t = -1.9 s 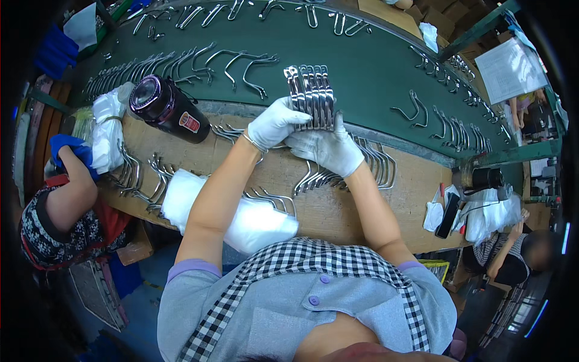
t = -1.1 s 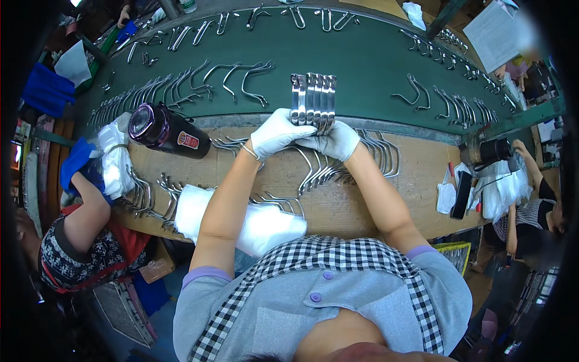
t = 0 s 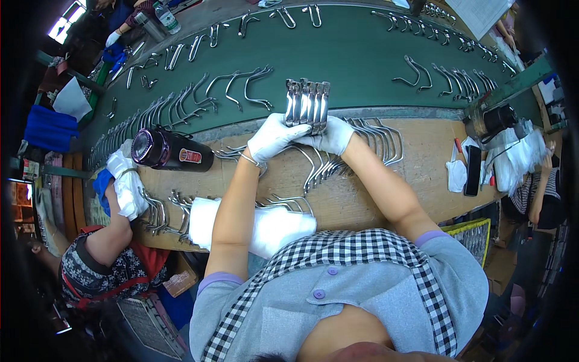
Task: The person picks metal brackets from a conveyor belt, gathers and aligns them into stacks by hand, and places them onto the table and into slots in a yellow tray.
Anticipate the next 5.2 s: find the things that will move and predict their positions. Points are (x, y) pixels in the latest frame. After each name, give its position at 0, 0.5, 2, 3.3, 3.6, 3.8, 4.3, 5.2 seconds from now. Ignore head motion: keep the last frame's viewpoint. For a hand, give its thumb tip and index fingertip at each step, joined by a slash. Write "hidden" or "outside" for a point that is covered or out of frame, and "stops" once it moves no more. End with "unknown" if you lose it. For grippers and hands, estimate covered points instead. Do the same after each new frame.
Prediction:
bunch of chrome brackets: (307, 104) (309, 106) (370, 65) (368, 55) stops
bent chrome bracket: hidden hidden (263, 87) (441, 224) hidden hidden hidden hidden
bunch of chrome brackets: (231, 89) (231, 89) (231, 89) (231, 89) (231, 89) (231, 89) (231, 89) (220, 74)
left hand: (310, 128)/(312, 123) (314, 128)/(314, 116) (271, 100)/(276, 94) (338, 116)/(339, 109) (267, 111)/(268, 104) (243, 114)/(244, 106) (210, 82)/(196, 87) (204, 86)/(196, 89)
right hand: (313, 110)/(295, 112) (314, 101)/(301, 102) (382, 50)/(380, 50) (454, 246)/(457, 248) (463, 235)/(458, 231) (484, 215)/(482, 208) (292, 95)/(297, 81) (228, 80)/(233, 78)

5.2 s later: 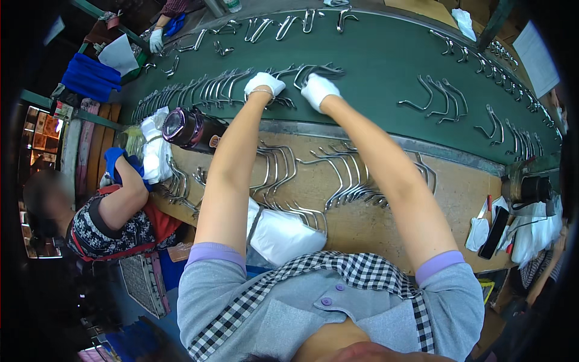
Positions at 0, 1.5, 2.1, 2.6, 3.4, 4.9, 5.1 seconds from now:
bunch of chrome brackets: (299, 80) (346, 131) (346, 136) (350, 129) (358, 119) stops
left hand: (279, 86)/(269, 86) (324, 97)/(354, 101) (327, 105)/(350, 101) (343, 138)/(363, 118) (361, 153)/(369, 138) (367, 151)/(370, 138) (366, 150)/(368, 140)
right hand: (307, 89)/(311, 87) (351, 151)/(351, 142) (358, 161)/(350, 143) (363, 158)/(358, 146) (374, 134)/(342, 140) (384, 135)/(382, 141) (364, 126)/(364, 115)

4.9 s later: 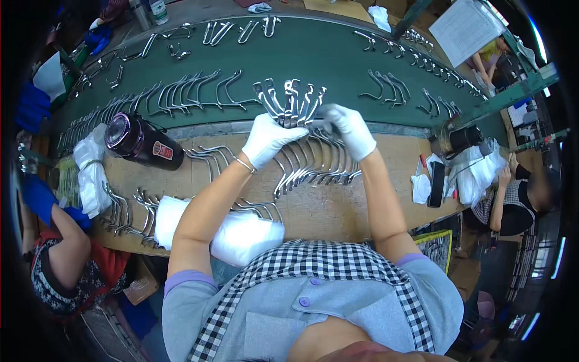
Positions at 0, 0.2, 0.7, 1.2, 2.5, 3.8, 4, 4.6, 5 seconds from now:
bunch of chrome brackets: (290, 103) (295, 104) (289, 102) (323, 128) (349, 143) (362, 83) (366, 87) stops
bunch of chrome brackets: (206, 91) (206, 91) (206, 91) (206, 91) (206, 91) (206, 91) (206, 91) (206, 91) (231, 90)
left hand: (308, 131)/(307, 120) (306, 131)/(305, 123) (302, 128)/(300, 119) (316, 155)/(315, 142) (313, 173)/(323, 163) (282, 124)/(281, 111) (283, 123)/(284, 111) (284, 116)/(286, 109) (259, 101)/(262, 98)
right hand: (320, 115)/(316, 123) (302, 109)/(299, 100) (326, 106)/(317, 127) (301, 141)/(290, 133) (333, 132)/(326, 130) (355, 78)/(358, 77) (384, 75)/(388, 74) (305, 96)/(308, 82) (274, 104)/(278, 101)

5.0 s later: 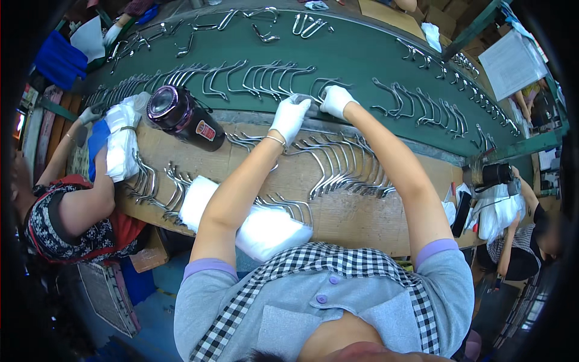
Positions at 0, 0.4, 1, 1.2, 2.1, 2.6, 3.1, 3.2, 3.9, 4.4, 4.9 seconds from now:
bunch of chrome brackets: (299, 83) (303, 79) (314, 89) (318, 108) (319, 117) (324, 94) (335, 97) (339, 98) (360, 114) (360, 101) (393, 96)
left hand: (312, 99)/(315, 97) (330, 122)/(330, 126) (296, 90)/(305, 100) (302, 87)/(320, 86) (296, 81)/(327, 84) (336, 114)/(341, 97) (344, 121)/(345, 112) (346, 120)/(346, 112) (347, 148)/(353, 140) (330, 125)/(326, 108) (326, 117)/(319, 110)
right hand: (325, 104)/(329, 102) (294, 98)/(303, 91) (324, 101)/(320, 99) (332, 124)/(325, 119) (333, 135)/(324, 122) (351, 114)/(311, 128) (332, 120)/(314, 118) (334, 120)/(317, 118) (347, 107)/(339, 100) (357, 96)/(355, 89) (396, 85)/(406, 81)

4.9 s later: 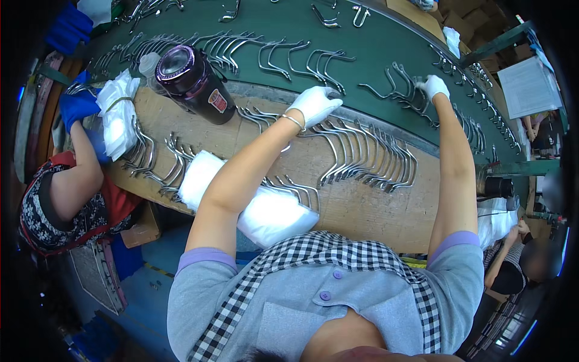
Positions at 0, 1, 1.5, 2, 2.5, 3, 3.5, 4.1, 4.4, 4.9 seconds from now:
bunch of chrome brackets: (409, 91) (446, 105) stops
bunch of chrome brackets: (306, 62) (290, 57) (299, 54) (320, 80) (328, 90) (329, 91) (333, 97) (334, 97) (333, 86) (326, 62)
left hand: (339, 102)/(331, 95) (343, 109)/(343, 108) (304, 79)/(314, 83) (305, 64)/(317, 63) (313, 74)/(322, 77) (320, 76)/(325, 75) (317, 74)/(330, 76) (321, 72)/(336, 77) (331, 90)/(344, 81) (341, 86)/(342, 75)
right hand: (408, 79)/(418, 77) (286, 76)/(296, 67) (300, 71)/(302, 73) (325, 98)/(323, 93) (330, 105)/(334, 100) (323, 103)/(331, 93) (331, 100)/(335, 95) (338, 115)/(335, 99) (345, 112)/(348, 99) (351, 104)/(356, 94)

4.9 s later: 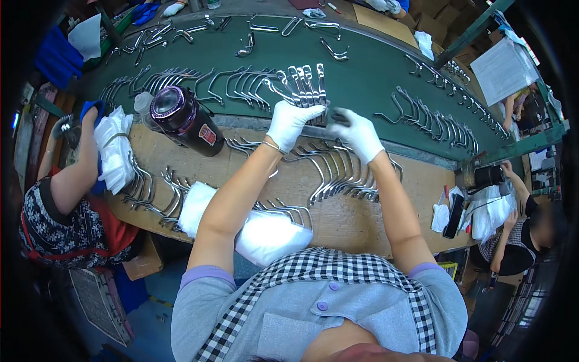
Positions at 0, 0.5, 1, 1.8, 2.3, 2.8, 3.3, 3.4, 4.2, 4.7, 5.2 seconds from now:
bunch of chrome brackets: (303, 89) (341, 107) (341, 118) (337, 97) (370, 97) stops
bunch of chrome brackets: (242, 87) (242, 87) (242, 87) (242, 87) (242, 87) (262, 88) (282, 82) (288, 83) (320, 99) (333, 104) (324, 108)
left hand: (323, 108)/(324, 97) (343, 137)/(345, 127) (338, 149)/(345, 140) (285, 103)/(286, 89) (304, 119)/(315, 116) (305, 127)/(312, 127) (249, 94)/(236, 86) (256, 96)/(244, 91) (257, 101)/(249, 97) (287, 96)/(296, 94) (305, 103)/(316, 95)
right hand: (335, 124)/(339, 114) (336, 119)/(318, 116) (335, 114)/(325, 110) (340, 86)/(342, 84) (318, 85)/(327, 79) (277, 105)/(284, 97) (282, 96)/(283, 100) (286, 96)/(285, 99) (312, 115)/(300, 102) (318, 122)/(310, 113) (326, 126)/(323, 114)

